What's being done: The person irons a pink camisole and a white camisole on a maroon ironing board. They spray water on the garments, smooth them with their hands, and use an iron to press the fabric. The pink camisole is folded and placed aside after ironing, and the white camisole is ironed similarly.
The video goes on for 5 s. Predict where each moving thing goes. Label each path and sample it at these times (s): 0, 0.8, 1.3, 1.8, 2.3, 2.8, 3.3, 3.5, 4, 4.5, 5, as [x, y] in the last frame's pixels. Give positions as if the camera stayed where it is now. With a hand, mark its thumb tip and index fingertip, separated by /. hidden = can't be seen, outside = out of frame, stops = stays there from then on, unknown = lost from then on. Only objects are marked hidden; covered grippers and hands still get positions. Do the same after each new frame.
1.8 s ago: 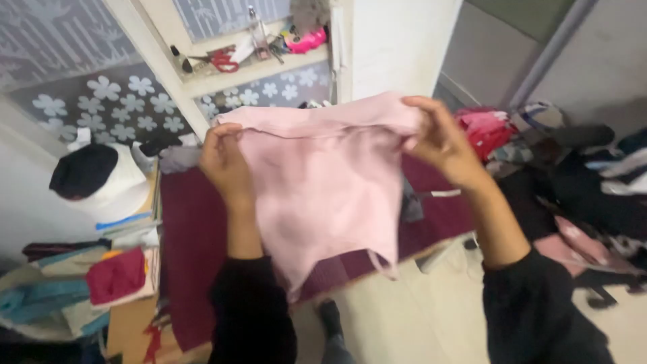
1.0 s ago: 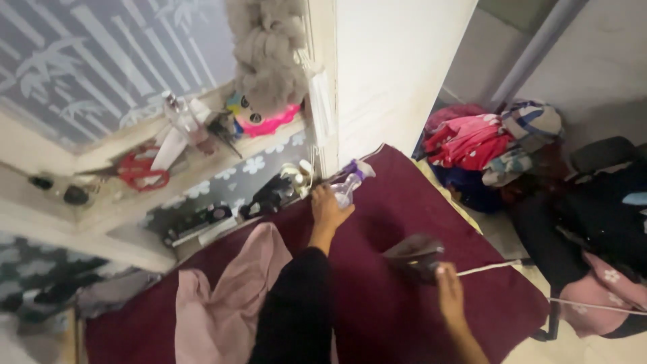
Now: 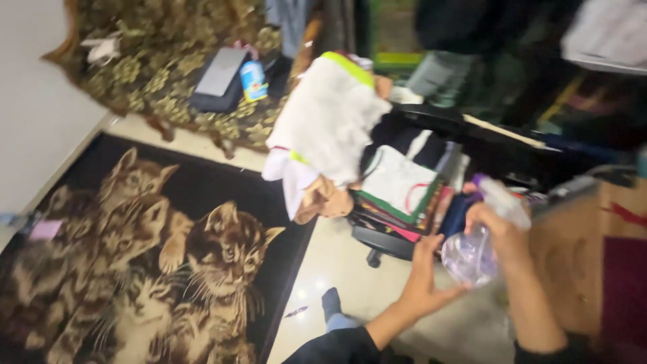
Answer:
clear spray bottle with purple nozzle: [473, 248] [399, 190] outside outside outside outside outside outside outside outside outside
left hand: [466, 287]/[438, 239] [314, 242]/[310, 234] [439, 269]/[446, 267] outside outside outside outside outside outside [625, 335]/outside outside
right hand: [478, 207]/[469, 189] [385, 151]/[383, 149] [552, 341]/[565, 333] outside outside outside outside outside outside outside outside

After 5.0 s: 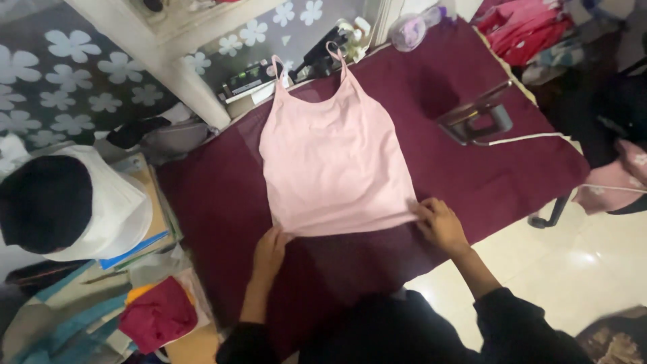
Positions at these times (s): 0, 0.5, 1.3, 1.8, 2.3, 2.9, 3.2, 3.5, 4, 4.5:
pink camisole: [339, 165] [335, 179] [406, 140] [400, 174] [405, 164] [414, 132] [408, 134] [416, 133] [372, 99] [374, 17]
left hand: [285, 233]/[283, 227] [252, 209]/[239, 206] [182, 136]/[174, 125] [379, 156]/[375, 128] [385, 166]/[361, 142] [327, 141]/[329, 141] [289, 157]/[289, 161] [240, 160]/[235, 145] outside [75, 23]/[79, 9]
right hand: [419, 224]/[417, 209] [449, 156]/[439, 151] [517, 53]/[512, 14] [474, 60]/[471, 19] [530, 41]/outside outside outside [627, 45]/[628, 46] outside outside

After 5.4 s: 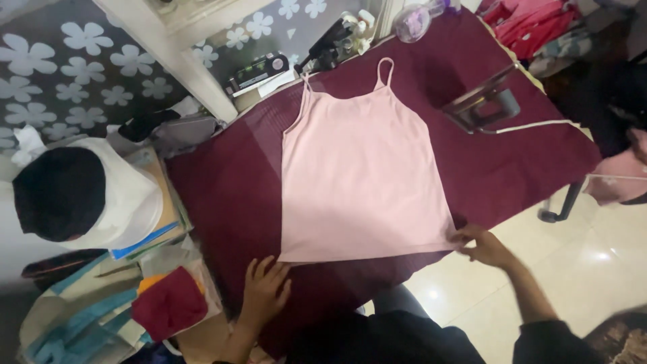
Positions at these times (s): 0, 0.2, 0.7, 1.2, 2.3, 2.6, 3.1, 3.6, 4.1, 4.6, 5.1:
pink camisole: [362, 177] [359, 171] [353, 183] [346, 181] [357, 184] [356, 185] [352, 187] [352, 187] [360, 176] [364, 175] [359, 171]
grey corded iron: [485, 103] [485, 103] [469, 103] [455, 65] [478, 86] [485, 81] [486, 84] [403, 95] [391, 174] [411, 222] [410, 224]
left hand: [288, 280]/[286, 264] [285, 244]/[281, 239] [284, 243]/[281, 239] [273, 145]/[270, 138] [402, 125]/[392, 123] [400, 128]/[398, 127] [416, 112]/[419, 96] [320, 210]/[299, 189] [298, 255]/[288, 253] [289, 255]/[289, 251] [288, 252]/[287, 260]
right hand: [461, 248]/[453, 236] [490, 163]/[498, 148] [469, 111]/[489, 102] [446, 105]/[458, 99] [456, 134]/[475, 134] [459, 127]/[479, 126] [464, 135]/[481, 140] [397, 125]/[408, 119] [399, 194]/[406, 184] [428, 241]/[426, 226] [428, 242]/[425, 226]

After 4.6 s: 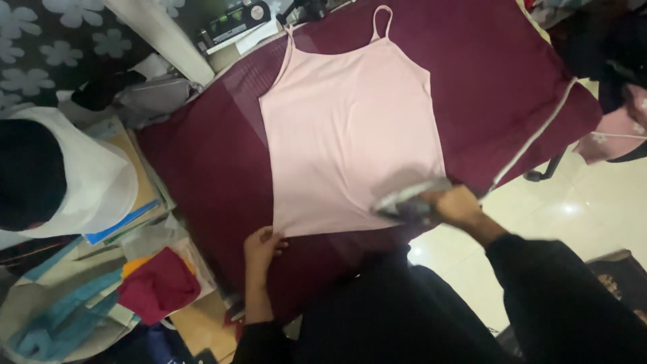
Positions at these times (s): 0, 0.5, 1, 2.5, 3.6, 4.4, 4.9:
grey corded iron: [414, 203] [417, 204] [369, 199] [293, 212] [297, 189] [303, 177] [270, 113]
left hand: [278, 232]/[278, 228] [277, 230]/[277, 238] [273, 237]/[275, 246] [261, 247]/[267, 255] [271, 244]/[265, 247] [250, 106]/[246, 107] [260, 171]/[247, 172]
right hand: [423, 212]/[420, 196] [423, 213]/[420, 197] [374, 193]/[368, 181] [289, 215]/[299, 202] [289, 189]/[305, 175] [301, 170]/[298, 164] [261, 118]/[268, 101]

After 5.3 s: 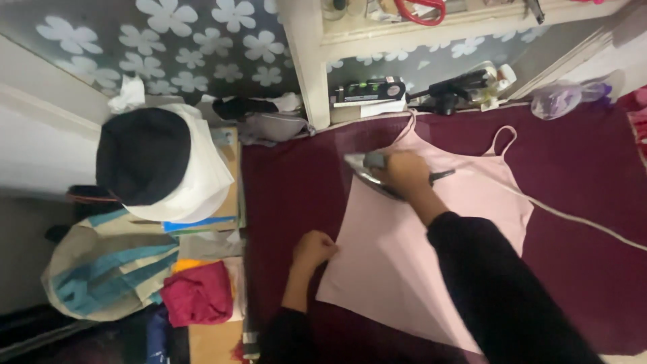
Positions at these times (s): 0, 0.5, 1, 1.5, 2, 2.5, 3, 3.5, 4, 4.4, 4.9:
pink camisole: [425, 233] [425, 233] [425, 233] [425, 233] [425, 233] [425, 233] [425, 233] [425, 233] [446, 224] [476, 207] [489, 156]
grey corded iron: [382, 174] [416, 206] [433, 161] [437, 155] [470, 223] [505, 178] [499, 269] [603, 277] [599, 287] stops
left hand: [339, 247]/[333, 246] [366, 170]/[354, 174] [368, 161]/[360, 166] [385, 172]/[382, 155] [411, 185]/[405, 157] [411, 183]/[402, 155] [411, 181]/[403, 153] [495, 266]/[511, 258] [573, 352]/[572, 338] [604, 134]/[597, 122] outside
right hand: [372, 167]/[385, 160] [416, 206]/[433, 201] [429, 157]/[441, 151] [434, 140]/[449, 143] [464, 227]/[486, 231] [500, 174]/[515, 174] [495, 265]/[512, 282] [601, 271]/[646, 274] [436, 321]/[460, 310] [507, 293]/[512, 290] outside

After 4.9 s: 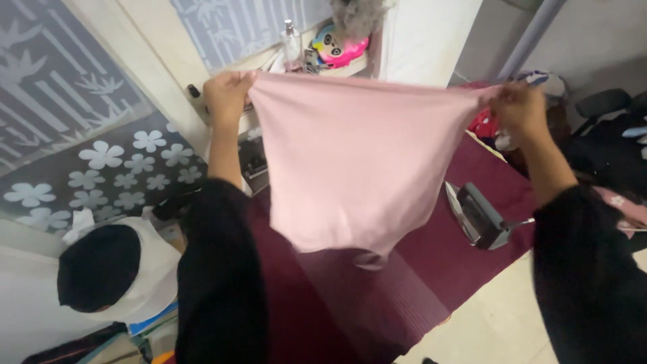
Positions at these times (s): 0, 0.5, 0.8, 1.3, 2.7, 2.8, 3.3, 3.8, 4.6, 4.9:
pink camisole: [354, 162] [390, 153] [380, 211] [387, 243] [401, 242] [393, 237] [382, 241] [383, 237] [379, 243] [383, 238]
grey corded iron: [477, 215] [477, 215] [477, 215] [477, 215] [461, 204] [448, 206] [424, 183] [417, 183] [367, 174] [352, 192]
left hand: [254, 73]/[251, 78] [274, 189]/[276, 181] [296, 269]/[301, 263] [302, 313]/[304, 310] [453, 177]/[452, 176] [427, 165]/[423, 165] [416, 150]/[412, 151] [320, 189]/[311, 189] [315, 195]/[312, 198] [316, 194]/[313, 197]
right hand: [492, 100]/[492, 101] [549, 184]/[548, 181] [481, 279]/[474, 273] [482, 303]/[474, 296] [455, 203]/[469, 202] [442, 209]/[457, 211] [425, 181]/[436, 179] [412, 183]/[429, 185] [366, 174]/[379, 169] [352, 197]/[363, 187]

